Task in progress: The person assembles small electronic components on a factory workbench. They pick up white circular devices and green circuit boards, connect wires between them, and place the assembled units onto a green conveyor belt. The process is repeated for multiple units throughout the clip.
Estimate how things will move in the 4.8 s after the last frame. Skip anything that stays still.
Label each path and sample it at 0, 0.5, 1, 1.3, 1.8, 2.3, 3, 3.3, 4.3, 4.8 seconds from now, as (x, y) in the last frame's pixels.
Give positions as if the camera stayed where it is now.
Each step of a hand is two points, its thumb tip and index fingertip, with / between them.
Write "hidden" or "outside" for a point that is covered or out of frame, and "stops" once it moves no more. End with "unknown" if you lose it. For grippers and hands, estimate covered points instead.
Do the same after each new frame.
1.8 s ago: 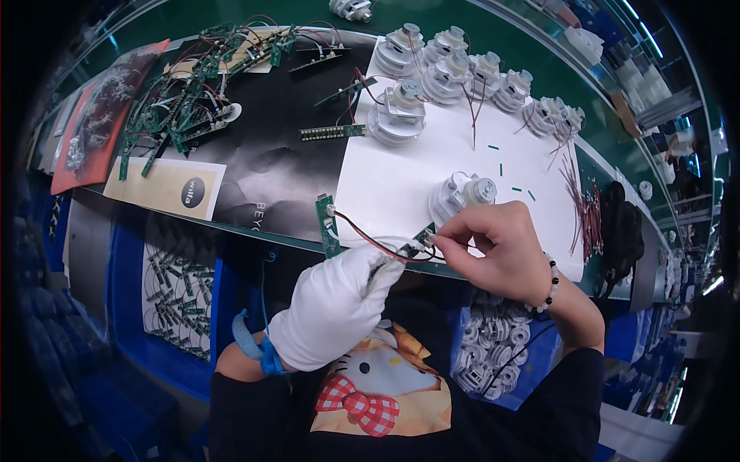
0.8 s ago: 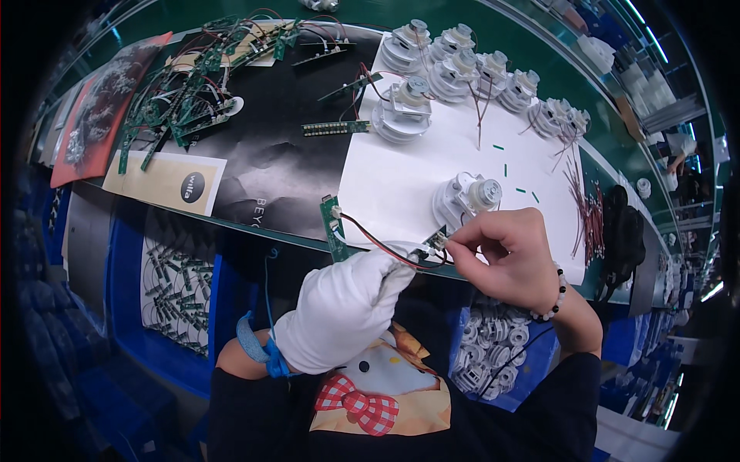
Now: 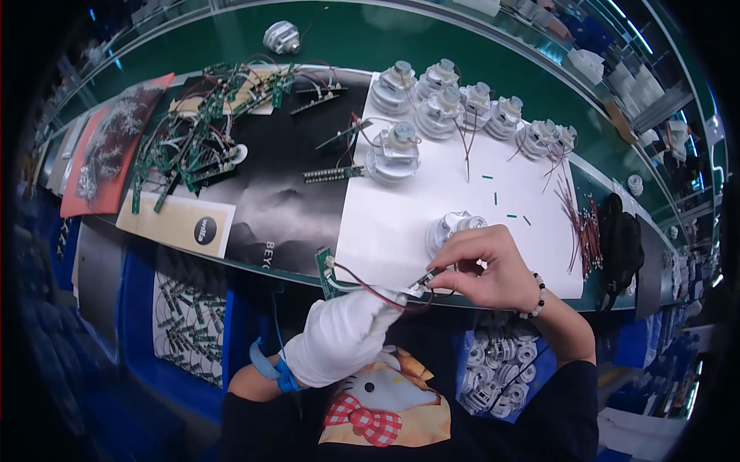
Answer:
white round motor unit: (456, 232) (462, 176) (446, 164) stops
white round motor unit: (282, 38) (282, 38) (242, 49) (228, 57) (308, 184) (344, 241) (350, 240) (350, 247) (361, 252) (352, 245)
wired green circuit board set: (376, 286) (377, 228) (386, 219) stops
red and black wire with white plugs: hidden hidden hidden hidden hidden hidden (470, 273) (367, 262) (386, 266) (363, 262)
left hand: (387, 305)/(395, 294) (356, 226)/(346, 214) (244, 41)/(249, 18) (236, 50)/(234, 32) (313, 176)/(320, 142) (349, 255)/(352, 208) (340, 245)/(372, 233) (346, 256)/(372, 230) (350, 259)/(378, 229) (345, 258)/(358, 210)
right hand: (432, 287)/(436, 271) (444, 191)/(471, 140) (463, 217)/(502, 152) (588, 215)/(596, 206) (566, 248)/(569, 254) (576, 236)/(577, 232) (470, 279)/(469, 271) (370, 278)/(365, 274) (389, 273)/(389, 267) (362, 271)/(359, 275)

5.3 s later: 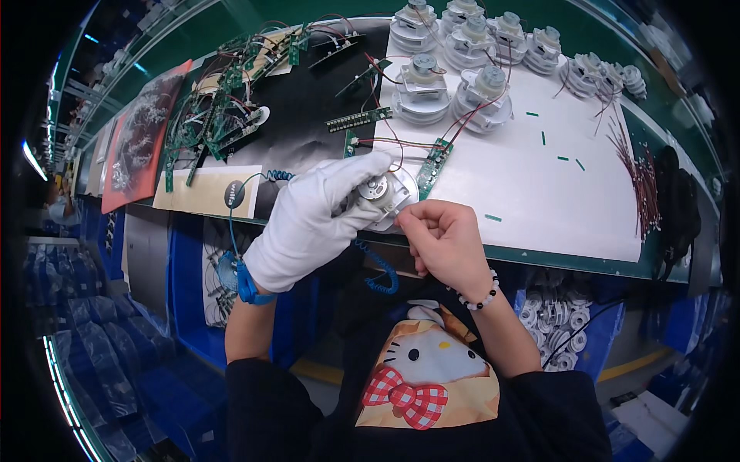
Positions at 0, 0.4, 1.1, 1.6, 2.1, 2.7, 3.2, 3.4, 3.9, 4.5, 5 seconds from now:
wired green circuit board set: hidden hidden (261, 137) (264, 151) (300, 224) (322, 257) (334, 259) (335, 263) (344, 256) (342, 263) (326, 258)
red and black wire with white plugs: (398, 213) (399, 208) (424, 232) (419, 257) (403, 232) (403, 243) (406, 245) (403, 248) (416, 248) (417, 251) (395, 251)
left hand: (378, 205)/(383, 160) (380, 205)/(383, 165) (252, 141)/(249, 136) (263, 159)/(249, 154) (320, 242)/(322, 238) (340, 281)/(341, 266) (347, 287)/(346, 286) (346, 285)/(344, 270) (347, 279)/(347, 266) (353, 286)/(352, 271) (338, 278)/(341, 265)
right hand: (398, 218)/(396, 227) (397, 215)/(393, 220) (435, 255)/(425, 247) (422, 304)/(422, 305) (368, 257)/(367, 248) (371, 267)/(371, 260) (380, 266)/(378, 262) (378, 263)/(377, 261) (383, 273)/(373, 257) (381, 273)/(371, 263) (392, 144)/(403, 127)

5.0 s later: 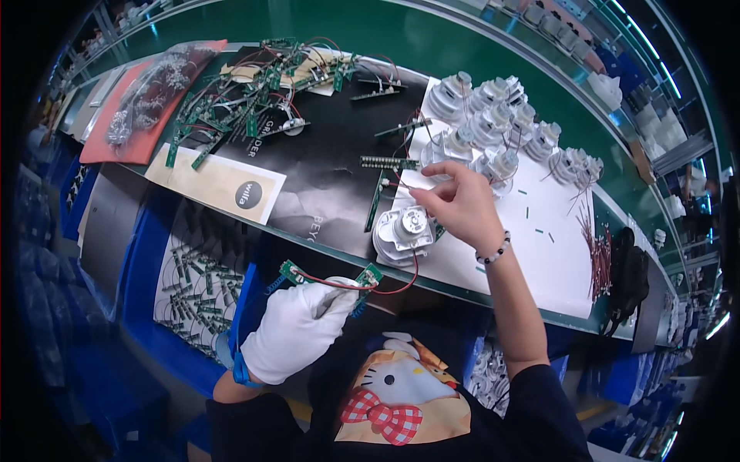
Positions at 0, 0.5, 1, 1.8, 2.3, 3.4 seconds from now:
white round motor unit: (512, 89) (512, 89) (512, 89) (512, 89) (512, 89) (395, 44)
wired green circuit board set: (331, 281) (332, 271) (330, 255) (340, 271) (342, 276) (347, 162)
red and black wire with white plugs: (408, 284) (408, 278) (394, 269) (389, 276) (394, 282) hidden
left hand: (351, 301)/(355, 289) (349, 292)/(351, 281) (349, 277)/(345, 269) (362, 284)/(363, 272) (367, 295)/(366, 271) (301, 167)/(301, 157)
right hand: (417, 193)/(425, 180) (447, 164)/(442, 146) (404, 260)/(404, 257) (397, 255)/(404, 256) (393, 258)/(395, 236) (378, 54)/(401, 44)

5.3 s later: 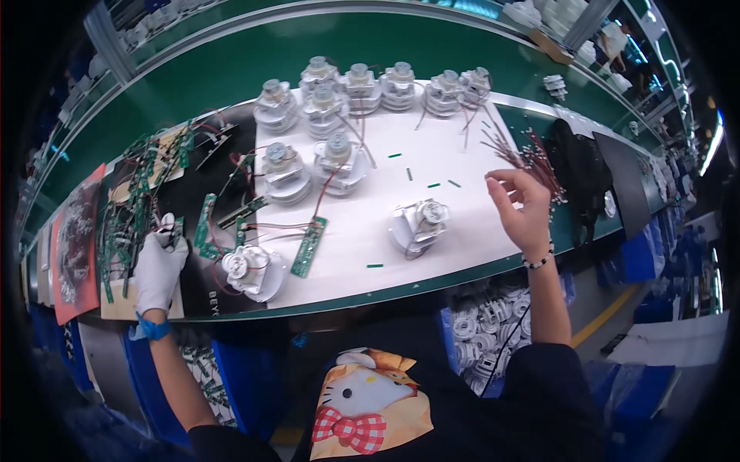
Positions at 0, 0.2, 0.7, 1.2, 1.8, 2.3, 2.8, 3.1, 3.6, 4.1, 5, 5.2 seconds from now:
wired green circuit board set: (170, 232) (167, 233) (165, 221) (166, 242) (333, 309) (335, 309) (333, 311) (337, 316) (354, 326) (341, 307) (341, 288) (344, 286)
red and black wire with white plugs: hidden hidden hidden hidden hidden hidden hidden hidden hidden hidden (548, 182) (505, 227)
left hand: (179, 240)/(168, 243) (180, 243)/(178, 253) (164, 225)/(170, 227) (168, 255)/(173, 251) (354, 327)/(346, 317) (362, 325)/(356, 318) (363, 331)/(358, 316) (366, 341)/(366, 324) (377, 355)/(385, 333) (359, 324)/(353, 306) (362, 304)/(359, 298) (356, 302)/(351, 298)
right hand: (484, 185)/(488, 177) (522, 188)/(526, 184) (411, 260)/(421, 252) (432, 269)/(438, 271) (393, 303)/(402, 291) (395, 292)/(389, 273) (389, 287)/(387, 287) (390, 289)/(393, 284) (398, 305)/(401, 292) (397, 308)/(388, 286) (553, 185)/(554, 182) (513, 234)/(510, 227)

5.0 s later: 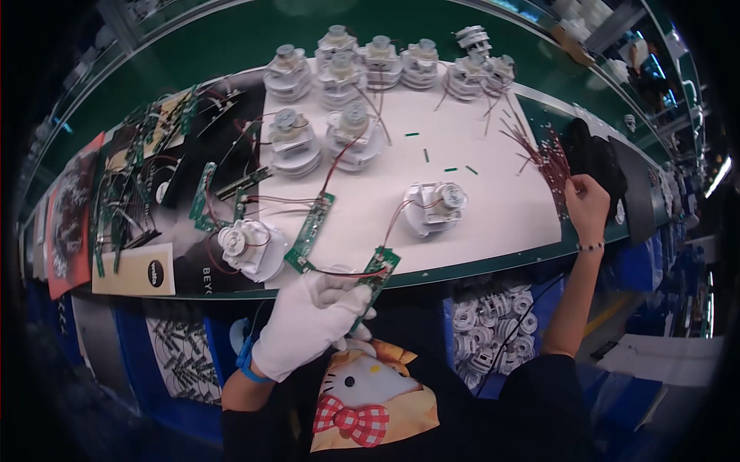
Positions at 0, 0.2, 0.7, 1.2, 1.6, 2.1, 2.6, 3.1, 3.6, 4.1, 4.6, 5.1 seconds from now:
wired green circuit board set: (345, 273) (348, 271) (342, 268) (360, 271) (359, 278) (367, 274) (370, 269) (370, 262) (372, 256) (361, 253) (366, 264) (361, 265)
red and black wire with white plugs: (564, 179) (519, 221) (473, 200) (427, 287) (415, 288) (422, 286) (432, 284) (436, 277) (435, 272) (467, 255) (476, 291) (472, 281)
left hand: (367, 292)/(363, 285) (360, 289)/(354, 284) (356, 284)/(348, 280) (377, 288)/(372, 278) (382, 299)/(377, 292) (388, 302)/(386, 296) (395, 294)/(392, 288) (398, 293)/(394, 290) (396, 291)/(398, 285) (382, 267)/(387, 267) (378, 287)/(377, 283) (376, 285)/(379, 278)
right hand: (569, 182)/(570, 179) (527, 229)/(525, 221) (477, 207)/(480, 204) (429, 292)/(431, 288) (417, 290)/(419, 290) (426, 312)/(425, 306) (446, 311)/(431, 289) (449, 300)/(434, 282) (451, 301)/(435, 285) (419, 312)/(418, 291) (416, 281)/(403, 264) (415, 279)/(400, 265)

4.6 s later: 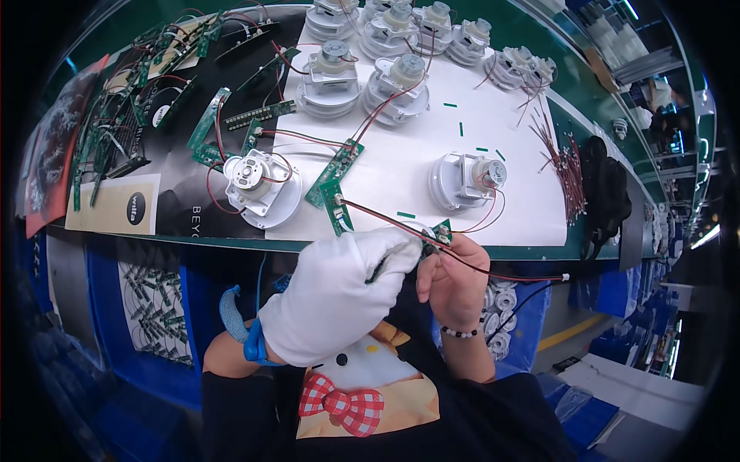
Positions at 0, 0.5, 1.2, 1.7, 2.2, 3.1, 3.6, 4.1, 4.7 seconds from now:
white round motor unit: (467, 180) (467, 180) (493, 179) (488, 184) (483, 199) (495, 197) (487, 199) stops
white round motor unit: outside outside outside outside outside outside outside outside (503, 96)
wired green circuit board set: (391, 228) (383, 228) (389, 203) (397, 190) (399, 164) (424, 296) hidden hidden hidden
left hand: (406, 255)/(403, 250) (403, 252)/(405, 246) (286, 236)/(213, 141) (403, 230)/(400, 203) (457, 162)/(449, 156) (513, 180)/(526, 160) unknown
right hand: (439, 255)/(429, 235) (435, 254)/(420, 236) (472, 208)/(503, 149) (463, 208)/(498, 157) (479, 234)/(529, 159) (508, 269)/(497, 258) (519, 280)/(501, 261) (513, 283)/(501, 268) (455, 279)/(459, 252)

